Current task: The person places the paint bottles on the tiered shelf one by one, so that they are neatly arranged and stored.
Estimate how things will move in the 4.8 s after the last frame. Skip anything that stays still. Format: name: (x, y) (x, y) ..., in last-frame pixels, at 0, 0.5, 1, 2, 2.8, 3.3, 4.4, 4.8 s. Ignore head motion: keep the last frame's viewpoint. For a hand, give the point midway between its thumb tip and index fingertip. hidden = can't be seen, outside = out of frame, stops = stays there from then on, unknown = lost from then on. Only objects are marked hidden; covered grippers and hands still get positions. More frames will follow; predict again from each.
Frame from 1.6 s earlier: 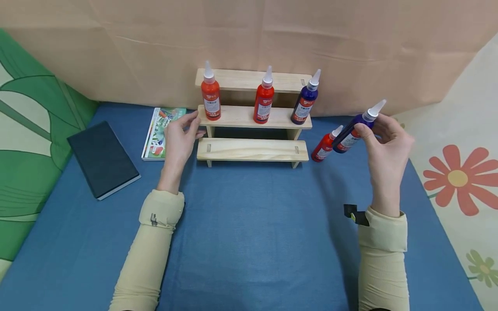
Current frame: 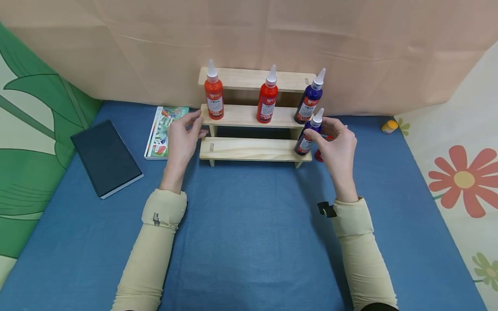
red paint bottle: (324, 149) (324, 149) (324, 149) (324, 149) (330, 146) (331, 146) (331, 146) (337, 142)
right hand: (309, 124) (309, 125) (309, 128) (358, 118) (333, 133) (327, 136) (329, 137) (335, 132)

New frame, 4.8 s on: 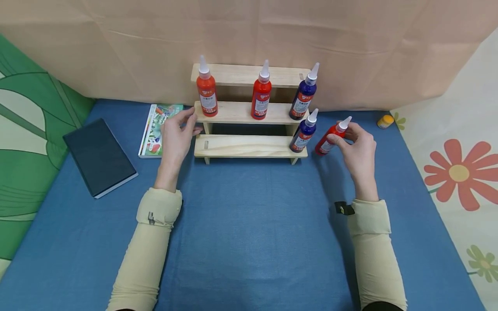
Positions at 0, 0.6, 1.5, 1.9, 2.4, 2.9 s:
red paint bottle: (331, 138) (338, 134) (321, 137) (304, 140) (286, 137) (270, 135)
right hand: (330, 128) (340, 120) (321, 124) (303, 129) (283, 128) (266, 126)

